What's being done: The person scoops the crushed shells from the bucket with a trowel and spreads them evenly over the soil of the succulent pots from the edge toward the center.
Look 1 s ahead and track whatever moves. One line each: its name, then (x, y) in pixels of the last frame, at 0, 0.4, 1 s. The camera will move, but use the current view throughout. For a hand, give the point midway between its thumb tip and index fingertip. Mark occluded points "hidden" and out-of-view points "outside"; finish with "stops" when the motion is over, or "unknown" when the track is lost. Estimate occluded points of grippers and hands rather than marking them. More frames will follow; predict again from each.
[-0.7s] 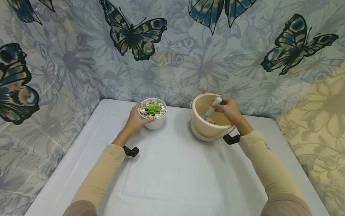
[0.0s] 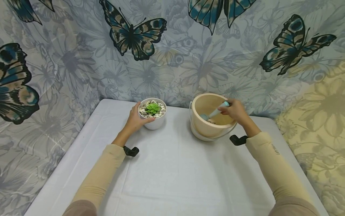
right hand: (224, 106) (232, 107) (237, 108)

